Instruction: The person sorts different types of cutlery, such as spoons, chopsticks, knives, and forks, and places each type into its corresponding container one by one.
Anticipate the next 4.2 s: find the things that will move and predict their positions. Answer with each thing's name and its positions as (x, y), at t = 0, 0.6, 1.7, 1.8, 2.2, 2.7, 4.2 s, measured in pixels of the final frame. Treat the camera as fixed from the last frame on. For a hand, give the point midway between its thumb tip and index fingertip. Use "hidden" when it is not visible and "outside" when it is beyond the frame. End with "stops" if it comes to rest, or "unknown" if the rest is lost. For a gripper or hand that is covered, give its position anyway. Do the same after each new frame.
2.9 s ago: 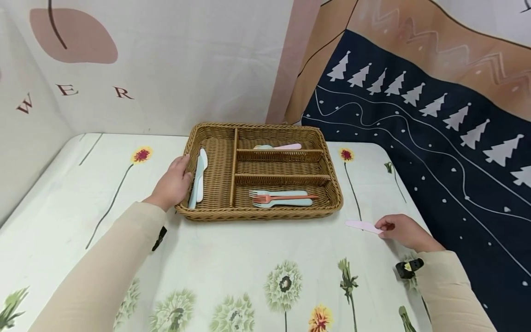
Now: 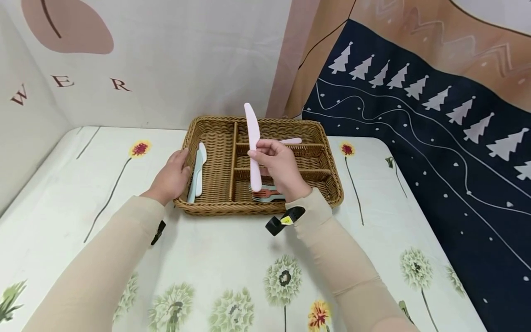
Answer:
pink plastic knife: (254, 148) (222, 150) (201, 163) (201, 164) (204, 167) (205, 170) (209, 176)
right hand: (244, 149) (212, 149) (190, 159) (190, 161) (192, 164) (195, 166) (197, 161)

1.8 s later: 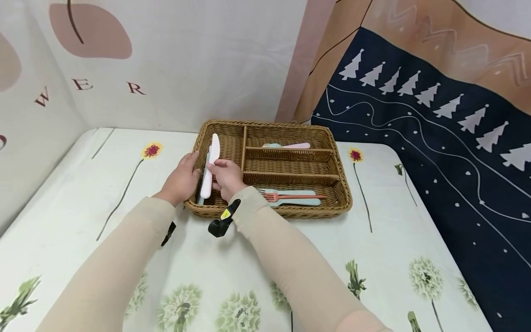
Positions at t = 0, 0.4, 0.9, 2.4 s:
pink plastic knife: (211, 166) (214, 169) (214, 172) (219, 179)

